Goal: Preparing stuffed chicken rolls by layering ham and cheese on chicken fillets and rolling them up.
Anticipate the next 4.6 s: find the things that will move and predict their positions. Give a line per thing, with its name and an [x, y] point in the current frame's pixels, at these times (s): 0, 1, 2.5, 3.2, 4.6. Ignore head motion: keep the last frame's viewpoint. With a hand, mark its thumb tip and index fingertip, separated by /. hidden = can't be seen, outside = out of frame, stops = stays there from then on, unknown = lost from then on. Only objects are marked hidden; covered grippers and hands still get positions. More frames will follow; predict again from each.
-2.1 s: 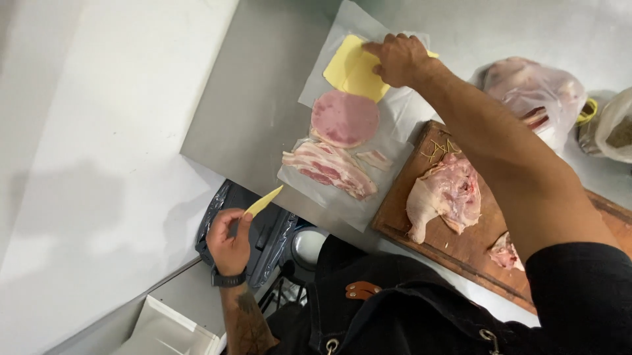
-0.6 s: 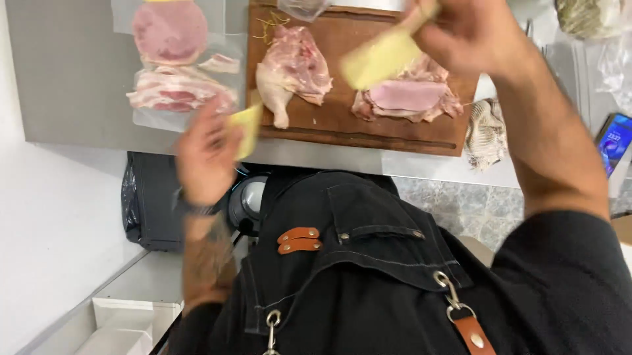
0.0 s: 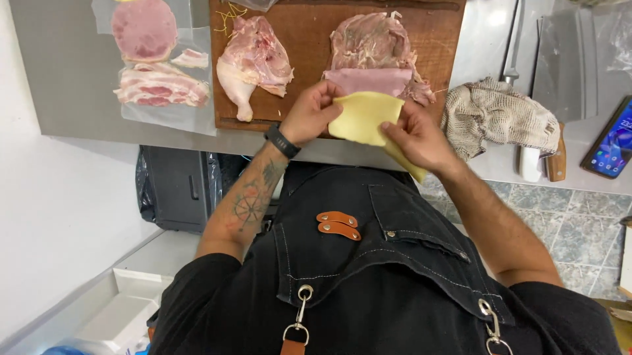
yellow cheese slice: [365, 117] [359, 78] [328, 68] hidden [338, 63]
yellow cheese slice: [406, 161] [394, 112] [359, 79] [364, 84] [376, 76]
left hand: [341, 106]/[344, 94] [340, 77]/[336, 53] [343, 81]/[326, 62] [337, 82]/[337, 77] [351, 104]/[353, 88]
right hand: [383, 120]/[385, 116] [381, 80]/[397, 89] [375, 83]/[402, 45] [381, 91]/[391, 83] [391, 89]/[405, 68]

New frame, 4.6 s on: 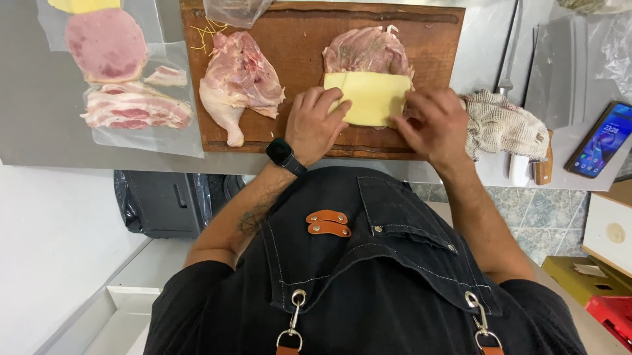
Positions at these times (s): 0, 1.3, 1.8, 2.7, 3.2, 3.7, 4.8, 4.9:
yellow cheese slice: [336, 87] [318, 111] [318, 111] [334, 88] [334, 91] [336, 88] hidden hidden
yellow cheese slice: [375, 99] [365, 110] [365, 110] [374, 94] [375, 98] [374, 95] [375, 81] [376, 80]
narrow strip of cheese: hidden outside outside [364, 108] [366, 113] [352, 114] hidden hidden
left hand: [348, 120]/[349, 104] outside outside [349, 103]/[348, 90] [335, 128]/[341, 113] [336, 106]/[342, 103] [338, 88]/[354, 73] [346, 100]/[358, 74]
right hand: [390, 107]/[404, 88] [365, 152]/[370, 142] [345, 165]/[348, 153] [369, 114]/[385, 91] [380, 130]/[388, 113] [352, 132]/[361, 109] [374, 107]/[372, 91] [375, 106]/[373, 88]

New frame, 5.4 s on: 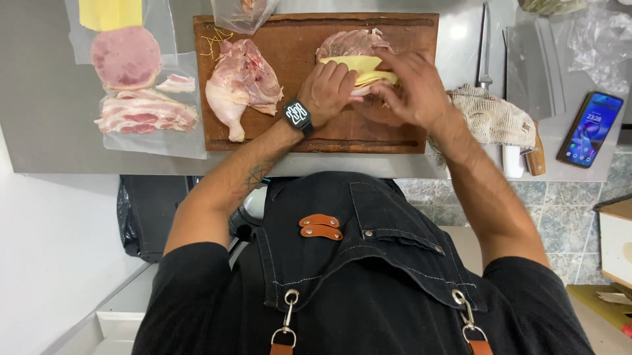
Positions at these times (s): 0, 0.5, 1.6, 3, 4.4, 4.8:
yellow cheese slice: [359, 66] [375, 61] [364, 59] [366, 47] hidden hidden
boneless chicken fillet: [355, 54] [364, 58] [354, 49] [359, 55] [367, 47] [358, 34]
left hand: [368, 101]/[352, 75] [363, 90]/[344, 72] [363, 110]/[356, 70] [371, 87]/[352, 54] [376, 74]/[351, 33] [374, 50]/[357, 15]
right hand: [370, 93]/[375, 55] [395, 79]/[403, 60] [361, 93]/[365, 85] [368, 77]/[369, 52] [367, 21]/[370, 13] [350, 72]/[363, 18]

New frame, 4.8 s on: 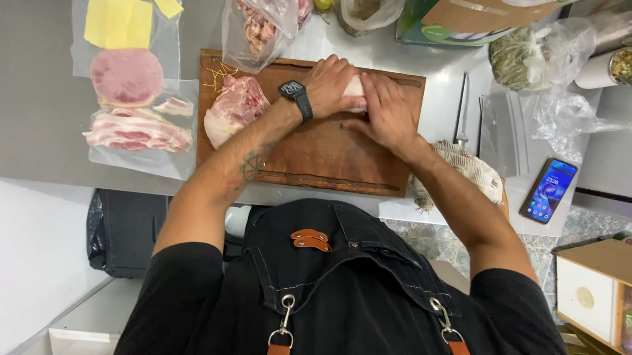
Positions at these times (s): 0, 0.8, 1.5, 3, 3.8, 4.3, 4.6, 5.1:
boneless chicken fillet: [355, 89] [357, 100] [353, 130] [331, 135] [327, 133] [326, 133] [344, 136] [357, 129]
left hand: [368, 104]/[356, 70] [351, 119]/[347, 84] [355, 151]/[346, 106] [315, 143]/[312, 145] [320, 152]/[313, 138] [314, 155]/[320, 156] [316, 163]/[308, 160] [370, 151]/[387, 119]
right hand: [345, 120]/[362, 77] [353, 122]/[362, 90] [356, 150]/[362, 117] [325, 150]/[318, 118] [321, 149]/[317, 118] [322, 151]/[313, 118] [391, 123]/[409, 88] [386, 154]/[392, 137]

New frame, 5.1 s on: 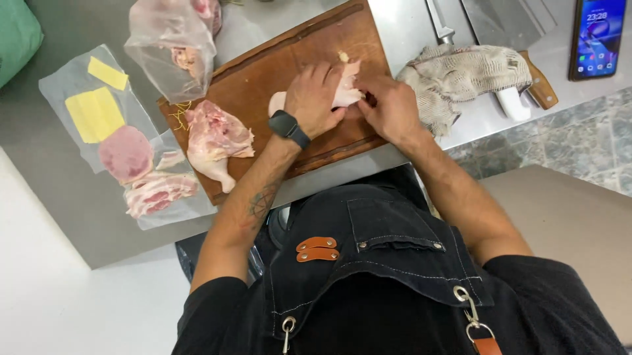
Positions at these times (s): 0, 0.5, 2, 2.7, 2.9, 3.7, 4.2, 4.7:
left hand: [344, 109]/[341, 67] [350, 104]/[338, 69] [352, 94]/[353, 91] [346, 103]/[353, 88] [343, 103]/[351, 89] [340, 103]/[348, 93] [337, 124]/[333, 68] [338, 114]/[335, 72]
right hand: [358, 104]/[354, 83] [352, 83]/[359, 73] [359, 104]/[360, 98] [373, 104]/[366, 91] [355, 99]/[364, 97] [364, 127]/[360, 115] [351, 105]/[353, 85] [352, 108]/[351, 94]

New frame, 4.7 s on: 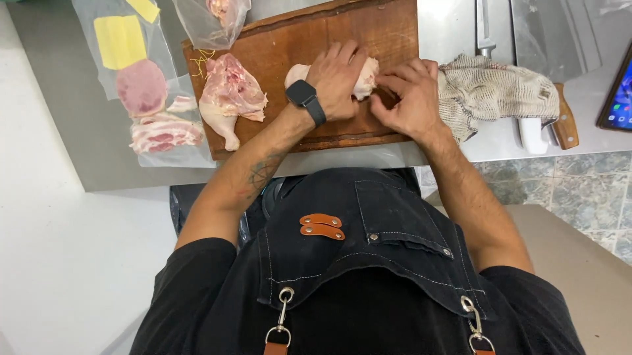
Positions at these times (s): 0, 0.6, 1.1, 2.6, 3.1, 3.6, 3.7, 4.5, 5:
left hand: [356, 99]/[363, 54] [363, 88]/[370, 51] [380, 79]/[380, 76] [321, 96]/[311, 55] [333, 116]/[296, 48] [334, 107]/[316, 49] [337, 112]/[323, 48] [352, 104]/[334, 59] [353, 101]/[331, 56]
right hand: [371, 95]/[373, 80] [365, 94]/[373, 75] [405, 102]/[404, 89] [349, 101]/[337, 58] [354, 109]/[360, 26] [350, 109]/[363, 27] [349, 110]/[355, 31] [340, 101]/[334, 59] [337, 100]/[335, 61]

